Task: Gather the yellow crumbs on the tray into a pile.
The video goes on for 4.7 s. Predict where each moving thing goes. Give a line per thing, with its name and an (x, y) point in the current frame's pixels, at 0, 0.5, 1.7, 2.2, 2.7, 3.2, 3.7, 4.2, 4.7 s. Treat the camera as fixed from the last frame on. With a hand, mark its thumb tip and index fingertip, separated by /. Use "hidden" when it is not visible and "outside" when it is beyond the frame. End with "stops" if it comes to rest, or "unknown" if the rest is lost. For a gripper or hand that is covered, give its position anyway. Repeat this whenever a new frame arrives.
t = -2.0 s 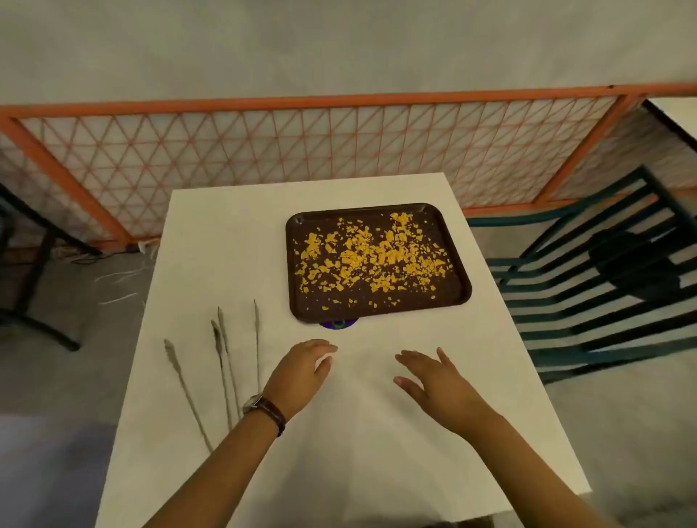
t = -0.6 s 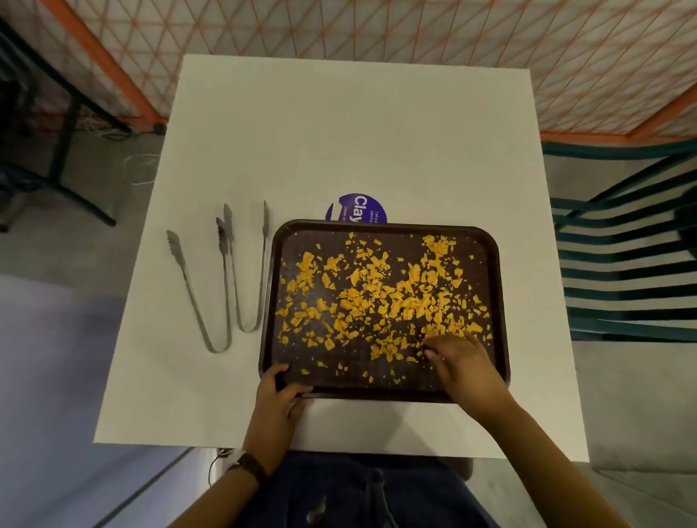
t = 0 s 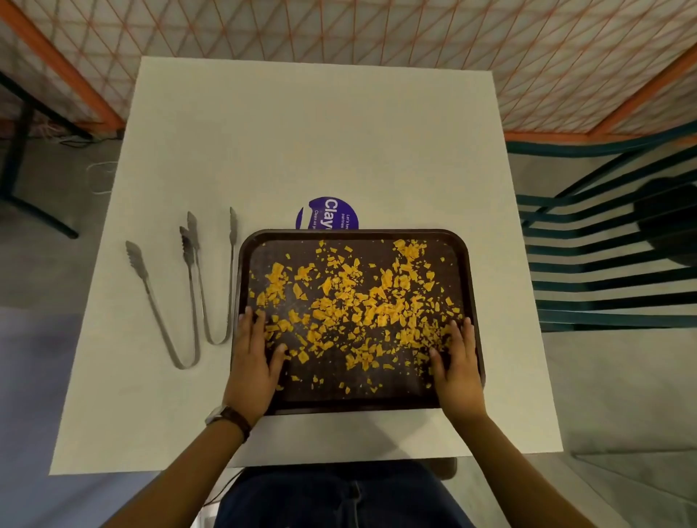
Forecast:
dark brown plastic tray: (357, 318) (357, 318) (357, 318) (357, 318) (357, 318) (357, 318) (339, 310) (346, 311) (348, 315)
yellow crumbs: (357, 307) (353, 302) (355, 307) (356, 309) (353, 310) (354, 307) (340, 302) (339, 309) (339, 309)
left hand: (281, 342)/(260, 309) (296, 340)/(261, 312) (290, 356)/(264, 321) (288, 345)/(260, 314) (330, 345)/(296, 317) (320, 358)/(300, 318) (268, 363)/(261, 322) (226, 376)/(224, 332) (222, 356)/(222, 334)
right hand: (431, 349)/(451, 320) (354, 368)/(376, 328) (368, 375)/(388, 333) (383, 371)/(413, 338) (405, 376)/(421, 336) (373, 379)/(404, 346) (338, 389)/(341, 347) (245, 416)/(239, 369) (250, 439)/(253, 385)

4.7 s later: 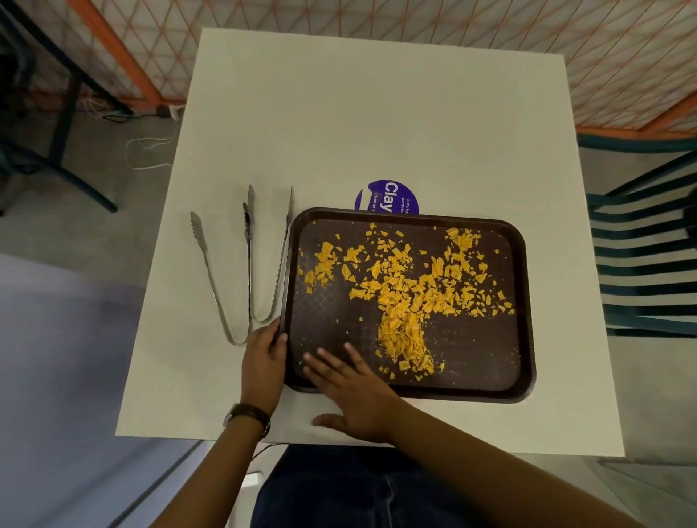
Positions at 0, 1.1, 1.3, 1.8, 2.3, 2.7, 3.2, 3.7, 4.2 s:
yellow crumbs: (406, 296) (405, 294) (409, 291) (408, 286) (411, 290) (408, 285) (411, 282) (410, 285) (422, 286)
left hand: (283, 333)/(282, 312) (282, 313)/(281, 304) (283, 313)/(275, 299) (283, 309)/(286, 295) (285, 299)/(285, 277) stops
right hand: (312, 417)/(310, 365) (318, 317)/(336, 275) (334, 323)/(357, 286) (310, 292)/(328, 253) (292, 298)/(298, 262) (319, 276)/(339, 243) (300, 259)/(317, 224) (294, 275)/(299, 239) (342, 271)/(365, 236)

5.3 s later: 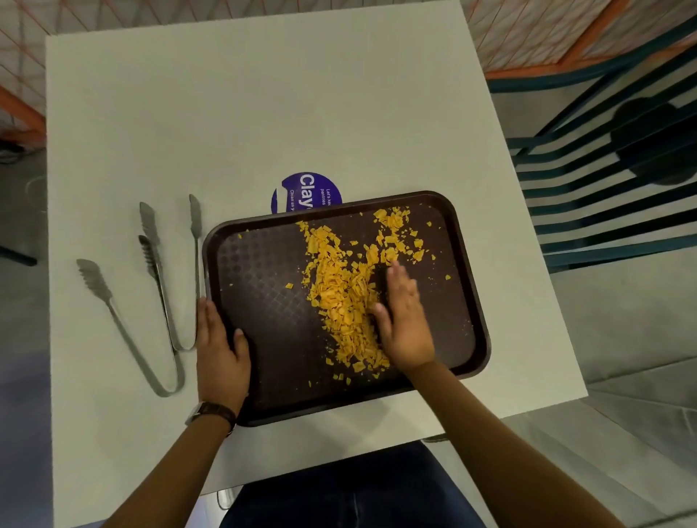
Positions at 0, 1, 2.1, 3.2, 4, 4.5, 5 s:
yellow crumbs: (348, 298) (348, 298) (344, 296) (339, 296) (349, 310) stops
left hand: (238, 327)/(208, 295) (238, 326)/(208, 294) (240, 327)/(210, 294) (239, 328)/(208, 296) (228, 337)/(208, 294) (230, 345)/(210, 304) (229, 343)/(211, 305)
right hand: (376, 300)/(392, 265) (383, 279)/(404, 247) (405, 230)/(428, 205) (344, 225)/(373, 205) (309, 263)/(296, 237) (331, 258)/(320, 230) (316, 269)/(312, 246)

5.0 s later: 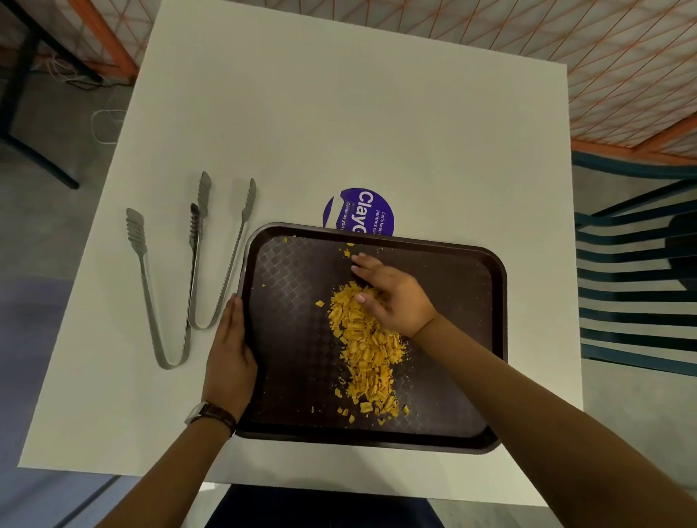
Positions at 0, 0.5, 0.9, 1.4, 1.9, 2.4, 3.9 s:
yellow crumbs: (368, 345) (369, 346) (366, 341) (367, 343) (362, 343) (367, 341) (361, 332)
right hand: (354, 291)/(353, 265) (338, 299)/(334, 272) (382, 285)/(393, 254) (357, 282)/(351, 267) (369, 328)/(363, 318) (398, 428)/(417, 343) (339, 400)/(365, 329)

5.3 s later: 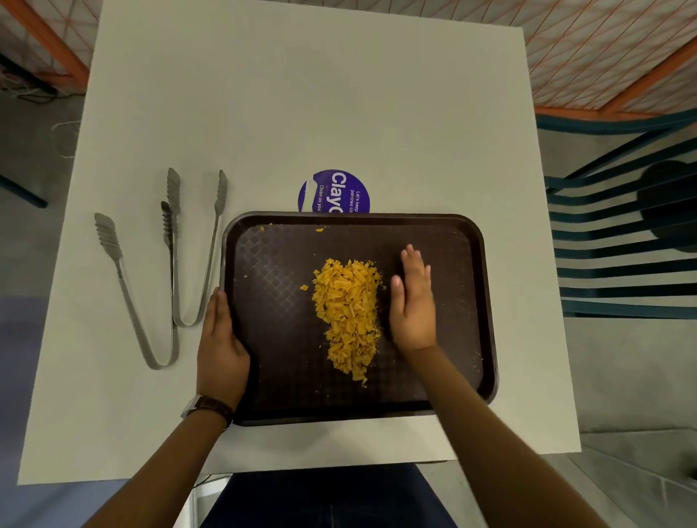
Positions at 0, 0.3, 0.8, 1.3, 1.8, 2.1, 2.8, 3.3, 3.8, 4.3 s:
yellow crumbs: (348, 314) (343, 317) (344, 321) (342, 322) (343, 328) (343, 328) (343, 328) (339, 299) (343, 298) (359, 307)
right hand: (398, 275)/(404, 250) (351, 277)/(340, 258) (307, 271)/(302, 244) (309, 272)/(305, 251) (264, 276)/(252, 229) (265, 299)/(257, 274) (283, 329)/(291, 312) (232, 293)/(240, 247) (233, 289)/(254, 236) (257, 287)/(291, 227)

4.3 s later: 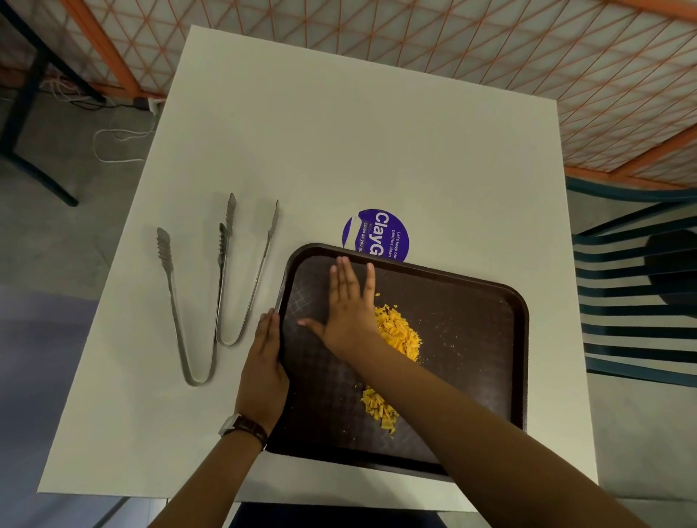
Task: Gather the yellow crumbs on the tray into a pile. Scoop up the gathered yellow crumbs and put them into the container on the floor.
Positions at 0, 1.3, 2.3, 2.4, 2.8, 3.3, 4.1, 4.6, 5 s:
yellow crumbs: (396, 345) (394, 362) (404, 331) (404, 330) (401, 343) (423, 344) outside outside (433, 479)
left hand: (276, 350)/(273, 309) (274, 359)/(272, 316) (408, 345)/(395, 314) (410, 344)/(403, 316) (388, 326)/(403, 327) (414, 320)/(436, 321) outside outside (435, 471)/(442, 474)
right hand: (299, 314)/(336, 260) (387, 314)/(379, 287) (410, 342)/(412, 317) (407, 339)/(407, 316) (423, 335)/(405, 325) (452, 330)/(430, 317) outside outside (452, 477)/(436, 470)

